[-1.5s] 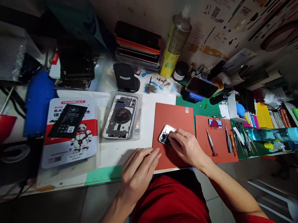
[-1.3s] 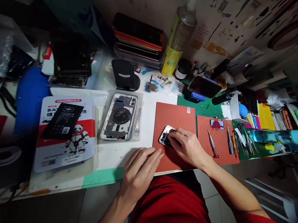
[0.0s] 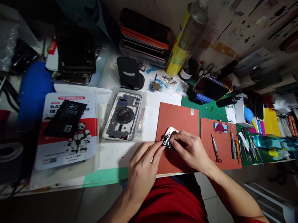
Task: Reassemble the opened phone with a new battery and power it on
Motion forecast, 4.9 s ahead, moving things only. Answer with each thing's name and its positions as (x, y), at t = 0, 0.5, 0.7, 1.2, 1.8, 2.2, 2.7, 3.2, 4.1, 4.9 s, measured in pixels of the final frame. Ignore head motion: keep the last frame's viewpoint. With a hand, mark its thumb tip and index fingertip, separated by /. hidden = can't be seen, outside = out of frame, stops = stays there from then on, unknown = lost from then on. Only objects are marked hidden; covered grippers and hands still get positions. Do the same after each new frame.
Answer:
opened silver phone chassis: (174, 139) (175, 140) (178, 141) (174, 157) (167, 161) stops
small metal flex cable component: (166, 141) (166, 142) (164, 142) (158, 152) (161, 146) (162, 145) stops
left hand: (162, 149)/(165, 144) (161, 148)/(166, 143) (158, 149)/(162, 145) (149, 158)/(156, 155) (151, 153)/(162, 148) (151, 152)/(162, 146) (151, 151)/(161, 145) (152, 150)/(161, 144) (153, 150)/(161, 145) (156, 149)/(161, 146)
right hand: (173, 140)/(169, 142) (175, 141)/(171, 142) (179, 151)/(181, 135) (174, 164)/(183, 147) (163, 176)/(175, 155) stops

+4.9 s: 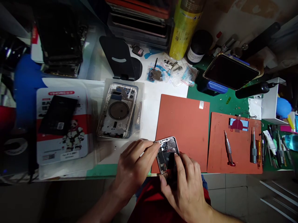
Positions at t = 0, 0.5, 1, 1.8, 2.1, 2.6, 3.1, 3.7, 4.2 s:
opened silver phone chassis: (169, 157) (168, 157) (168, 158) (170, 166) (168, 170) (169, 179) stops
small metal flex cable component: (163, 142) (163, 142) (164, 142) (163, 144) (159, 149) (165, 158) (167, 159) hidden hidden
left hand: (155, 148)/(161, 145) (156, 146)/(159, 144) (156, 146)/(160, 144) (153, 163)/(154, 149) (156, 161)/(159, 145) (163, 163)/(169, 151) (165, 167)/(172, 153) stops
right hand: (164, 174)/(175, 155) (164, 174)/(175, 156) (164, 174)/(175, 156) (168, 176)/(178, 158) (166, 183)/(179, 163) (171, 159)/(175, 144) (171, 158)/(176, 145) (171, 160)/(176, 146) (174, 170)/(181, 153)

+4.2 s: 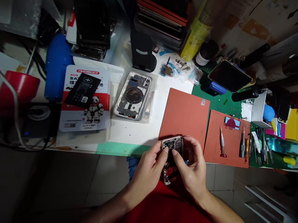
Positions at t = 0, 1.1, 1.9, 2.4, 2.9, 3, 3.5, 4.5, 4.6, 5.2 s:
opened silver phone chassis: (173, 160) (174, 161) (175, 151) (174, 160) (175, 160) stops
left hand: (170, 147)/(175, 141) (171, 146)/(176, 138) (171, 148)/(174, 140) (171, 148)/(175, 142) (172, 151)/(176, 144) (172, 152)/(177, 145) (173, 152)/(177, 147) (173, 150)/(178, 144) stops
right hand: (177, 151)/(183, 139) (179, 152)/(179, 147) (176, 155)/(176, 149) (177, 150)/(186, 135) stops

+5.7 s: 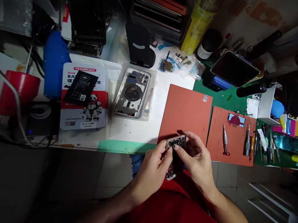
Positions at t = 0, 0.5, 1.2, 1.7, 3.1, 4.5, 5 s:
left hand: (172, 148)/(178, 146) (172, 148)/(177, 150) (173, 147)/(179, 143) (174, 147)/(181, 144) (173, 146)/(177, 140) stops

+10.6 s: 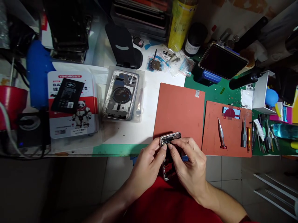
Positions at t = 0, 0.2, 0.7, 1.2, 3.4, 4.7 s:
opened silver phone chassis: (171, 156) (170, 157) (169, 157) (169, 156) (163, 146) (162, 146)
metal tweezers: hidden hidden hidden hidden (273, 143) (185, 133)
left hand: (168, 144)/(172, 136) (168, 144)/(173, 136) (167, 146)/(172, 138) (167, 148)/(172, 140) (158, 132)/(163, 128) (159, 136)/(166, 127)
right hand: (174, 146)/(169, 142) (175, 147)/(169, 142) (173, 148)/(168, 145) (174, 146)/(169, 145) (279, 145)/(272, 137) (179, 132)/(178, 133)

